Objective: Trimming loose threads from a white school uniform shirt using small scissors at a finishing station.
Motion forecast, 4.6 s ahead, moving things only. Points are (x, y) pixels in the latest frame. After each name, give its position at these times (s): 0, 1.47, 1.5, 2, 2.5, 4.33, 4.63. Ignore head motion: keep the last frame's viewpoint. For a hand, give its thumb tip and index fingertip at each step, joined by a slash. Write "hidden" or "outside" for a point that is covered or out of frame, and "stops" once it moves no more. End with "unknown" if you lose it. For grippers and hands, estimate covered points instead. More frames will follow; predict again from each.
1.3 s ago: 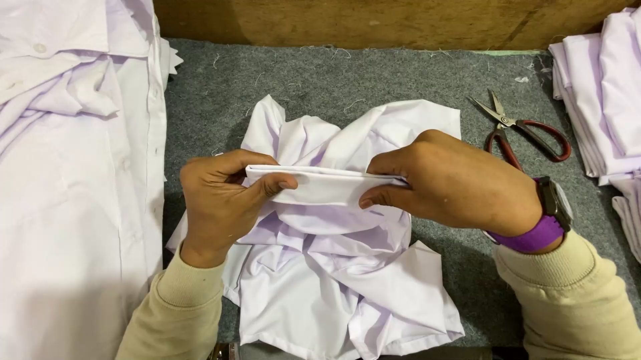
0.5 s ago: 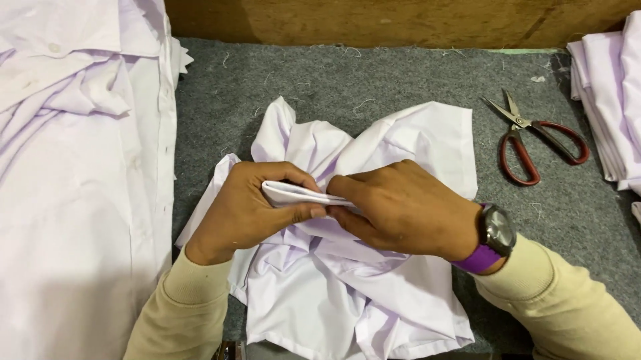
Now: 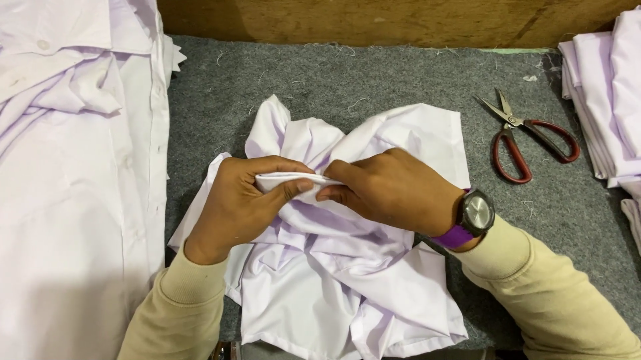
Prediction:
white school uniform shirt: (329, 235) (326, 244) (327, 244) (330, 248) (331, 235) hidden (543, 326)
left hand: (312, 185)/(311, 175) (290, 166)/(264, 214) (288, 165)/(264, 213) (264, 159)/(267, 209) (246, 148)/(237, 121) outside/(290, 357) outside/(438, 304)
right hand: (322, 197)/(343, 179) (304, 219)/(330, 211) (304, 218)/(329, 209) (304, 222)/(335, 208) (392, 119)/(392, 110) unknown

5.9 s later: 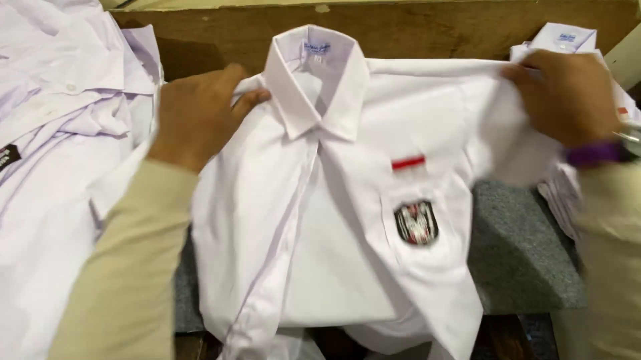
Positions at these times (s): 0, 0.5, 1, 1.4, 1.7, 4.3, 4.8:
white school uniform shirt: (335, 215) (335, 234) (329, 230) (330, 223) (330, 201) (338, 202) (338, 202)
left hand: (265, 95)/(229, 94) (299, 100)/(285, 95) (281, 99)/(278, 109) (238, 124)/(234, 117) (241, 98)/(228, 76) unknown
right hand: (510, 71)/(519, 77) (351, 92)/(360, 100) (354, 88)/(372, 106) (437, 105)/(440, 102) (438, 71)/(440, 60) unknown

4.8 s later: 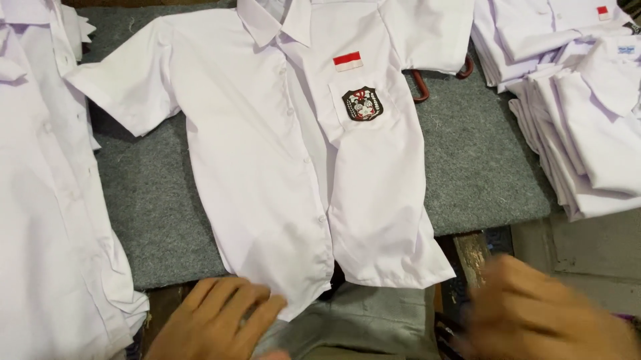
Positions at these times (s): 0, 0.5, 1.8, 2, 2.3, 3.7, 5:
white school uniform shirt: (309, 145) (317, 156) (323, 153) (314, 149) stops
red-handled scissors: (429, 80) (429, 80) (429, 80) (429, 80) (429, 80) (432, 77) (355, 72)
left hand: (295, 354)/(280, 300) (266, 301)/(284, 270) (318, 341)/(320, 313) (230, 298)/(221, 302) (225, 289)/(222, 287) (300, 96)/(297, 98) (300, 71)/(278, 56)
right hand: outside/(458, 347) (491, 238)/(489, 219) (501, 299)/(466, 266) (440, 286)/(430, 262) (444, 256)/(439, 249) (430, 74)/(439, 55) (357, 91)/(355, 66)

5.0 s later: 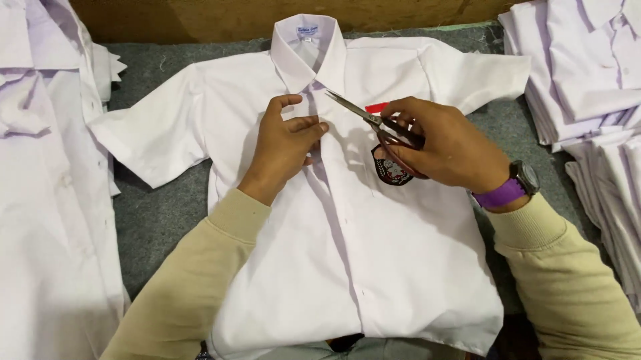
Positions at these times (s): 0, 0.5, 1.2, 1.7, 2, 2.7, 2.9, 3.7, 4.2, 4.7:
red-handled scissors: (387, 130) (386, 139) (392, 162) (390, 160) (389, 160) (387, 158) stops
left hand: (325, 123)/(303, 104) (320, 123)/(305, 103) (332, 165)/(331, 147) (331, 162)/(332, 145) (329, 163)/(332, 147) (328, 164)/(331, 144) (328, 161)/(331, 146) (328, 159)/(327, 152) (327, 160)/(332, 152) (328, 159)/(333, 152)
right hand: (387, 148)/(385, 119) (393, 166)/(388, 134) (406, 191)/(389, 159) (406, 191)/(391, 160) (406, 190)/(390, 160) (406, 185)/(387, 156) (406, 183)/(387, 154) (404, 182)/(380, 152) stops

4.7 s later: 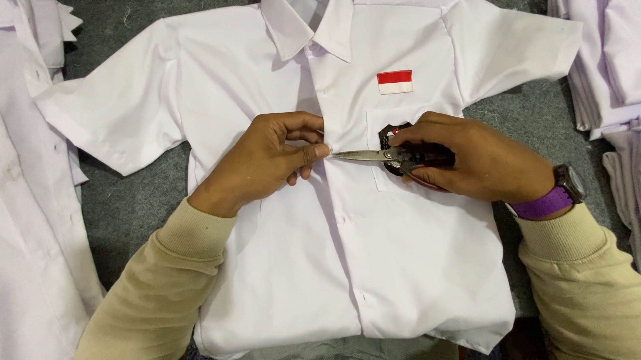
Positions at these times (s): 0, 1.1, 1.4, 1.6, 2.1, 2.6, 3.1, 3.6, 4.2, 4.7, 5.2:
left hand: (328, 149)/(333, 139) (326, 143)/(328, 142) (325, 141)/(329, 142) (324, 142)/(328, 141) (326, 145)/(329, 143) (326, 143)/(329, 142) (325, 145)/(330, 146) (325, 146)/(329, 146) (318, 126)/(330, 147) (304, 110)/(333, 138) (332, 189)/(339, 130)
right hand: (415, 176)/(389, 142) (406, 170)/(388, 136) (406, 170)/(386, 136) (406, 169)/(389, 137) (407, 172)/(387, 137) (402, 173)/(385, 140) (404, 171)/(384, 139) (403, 173)/(383, 140) (400, 180)/(380, 142) stops

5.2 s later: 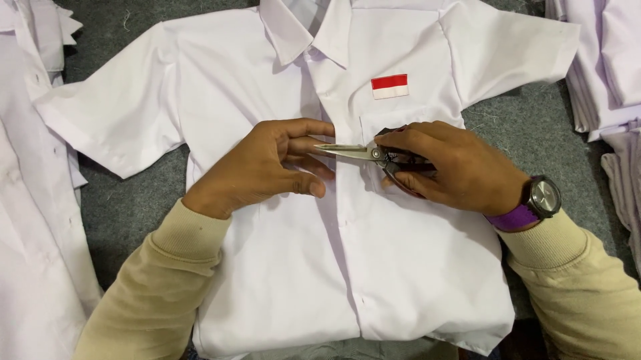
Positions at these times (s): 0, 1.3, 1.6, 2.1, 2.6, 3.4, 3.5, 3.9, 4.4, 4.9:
red-handled scissors: (387, 156) (402, 150) (403, 150) (401, 150) stops
left hand: (329, 191)/(337, 133) (325, 136)/(324, 143) (329, 157)/(336, 139) (333, 157)/(324, 124) (336, 157)/(321, 105) (337, 153)/(315, 98) (337, 152)/(315, 97) (337, 152)/(314, 96) (337, 152)/(318, 101) (336, 154)/(332, 118)
right hand: (398, 179)/(382, 140) (413, 172)/(398, 133) (412, 171)/(398, 132) (409, 170)/(396, 134) (401, 171)/(391, 136) (400, 171)/(394, 136) (400, 170)/(394, 136) (401, 168)/(392, 132) (403, 166)/(393, 131) (403, 172)/(394, 134)

